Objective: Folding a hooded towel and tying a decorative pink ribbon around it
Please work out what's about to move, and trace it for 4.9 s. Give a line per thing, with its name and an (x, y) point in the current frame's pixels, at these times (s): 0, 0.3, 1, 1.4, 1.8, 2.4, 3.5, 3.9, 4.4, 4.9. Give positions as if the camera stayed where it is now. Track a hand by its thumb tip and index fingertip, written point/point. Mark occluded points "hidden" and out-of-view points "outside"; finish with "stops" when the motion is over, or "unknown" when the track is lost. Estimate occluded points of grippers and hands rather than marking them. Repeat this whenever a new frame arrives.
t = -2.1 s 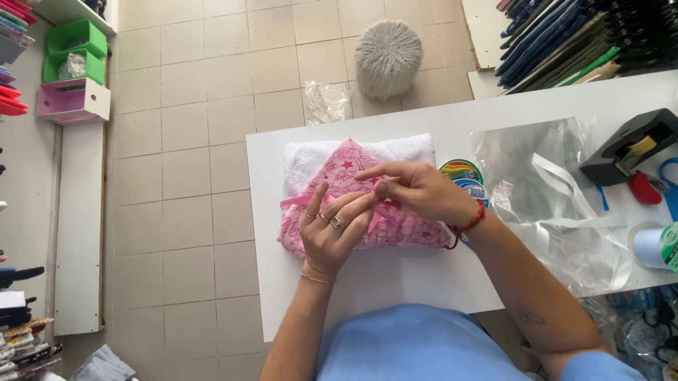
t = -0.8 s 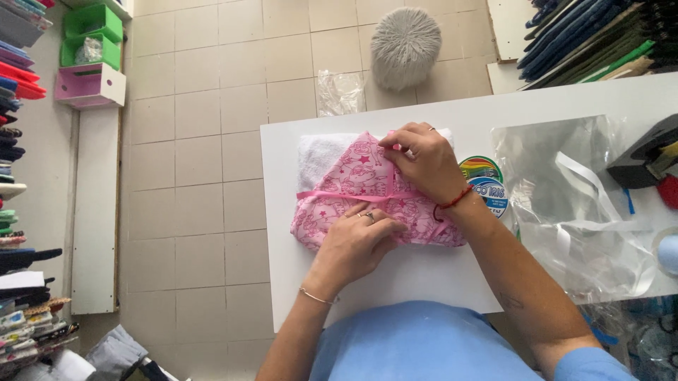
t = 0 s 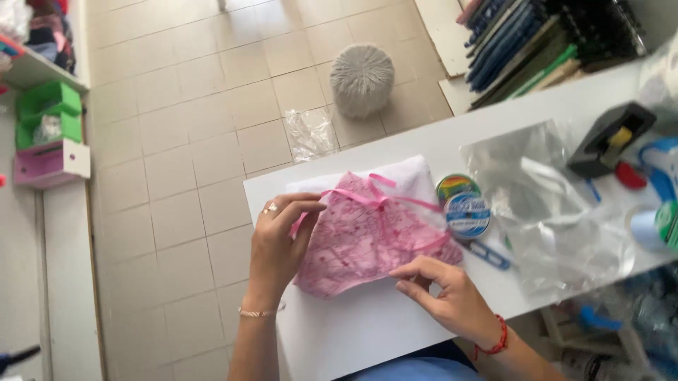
pink satin ribbon: (376, 199) (376, 199) (376, 199) (376, 199) (372, 201) (360, 205) (369, 198) (369, 196) (361, 197) (362, 202)
left hand: (315, 215)/(322, 211) (195, 318)/(203, 322) (198, 184)/(202, 193) (357, 157)/(376, 155) (358, 172)/(358, 168) (391, 195)/(392, 199) (398, 188)/(395, 180) (393, 191)/(391, 192) (369, 185)/(373, 187) (375, 193)/(379, 195)
right hand: (397, 288)/(390, 278) (283, 315)/(281, 308) (276, 220)/(276, 217) (320, 193)/(322, 192) (348, 184)/(318, 187) (332, 188)/(333, 192) (355, 162)/(359, 174) (360, 186)/(358, 185) (364, 175)/(360, 179) (353, 169)/(352, 170)

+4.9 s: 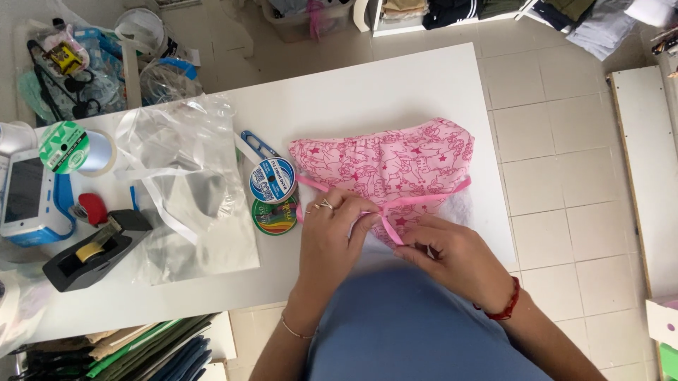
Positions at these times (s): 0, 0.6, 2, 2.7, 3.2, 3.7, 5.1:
pink satin ribbon: (383, 212) (385, 211) (405, 180) (358, 210) (368, 204) (362, 187) (375, 193)
left hand: (381, 213)/(375, 211) (377, 201)/(372, 202) (359, 251)/(353, 251) (373, 237)/(370, 232) (360, 201)/(364, 203) (346, 180)/(356, 181) (359, 230)/(360, 232)
right hand: (397, 248)/(398, 247) (413, 232)/(414, 226) (444, 159)/(440, 153) (341, 207)/(330, 203) (370, 203)/(364, 217) (367, 222)/(350, 147) (379, 190)/(361, 177)

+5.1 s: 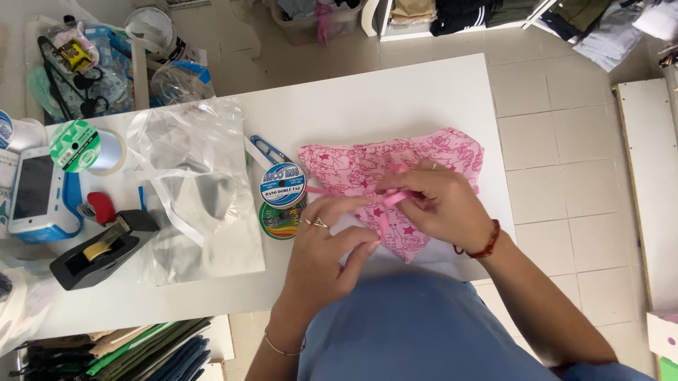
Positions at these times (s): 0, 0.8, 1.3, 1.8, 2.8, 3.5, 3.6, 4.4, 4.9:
pink ribbon spool with blue label: (283, 185) (283, 185) (283, 185) (275, 183) (272, 188) (279, 198) stops
left hand: (376, 240)/(376, 241) (404, 246)/(403, 245) (375, 246)/(373, 248) (299, 198)/(309, 185) (275, 220)/(291, 185) (366, 274)/(358, 272) (355, 273)/(351, 271) (351, 286)/(344, 288) (296, 225)/(285, 186)
right hand: (394, 199)/(377, 185) (394, 142)/(383, 137) (398, 136)/(391, 132) (402, 145)/(395, 140) (402, 150)/(395, 142) (411, 148)/(407, 143) stops

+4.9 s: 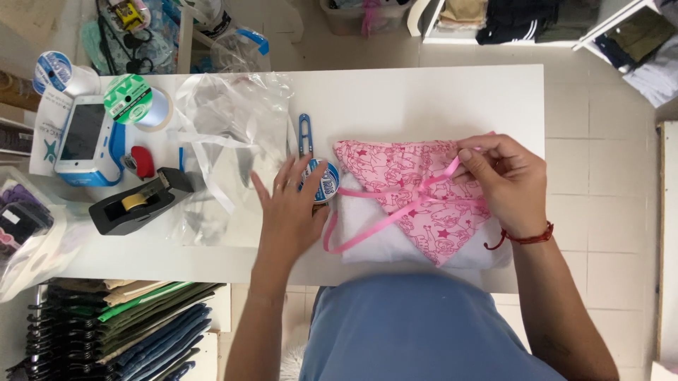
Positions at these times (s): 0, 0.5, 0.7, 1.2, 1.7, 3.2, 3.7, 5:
pink satin ribbon: (420, 199) (426, 194) (429, 195) (434, 197) (457, 204) (491, 192) (464, 161) (558, 186)
pink ribbon spool with blue label: (318, 181) (234, 211) (168, 257) (253, 302) (429, 223) (674, 99) (429, 16) outside
left hand: (327, 208)/(323, 168) (261, 220)/(238, 182) (209, 258)/(165, 222) (269, 326)/(276, 274) (431, 267)/(451, 190) outside/(659, 70) (484, 170)/(484, 175) (481, 195)/(460, 197)
right hand: (461, 150)/(460, 141) (498, 157)/(497, 150) (501, 160)/(503, 149) (508, 165)/(505, 158) (485, 179)/(476, 169) (548, 55)/(512, 74) (431, 14)/(405, 29) outside

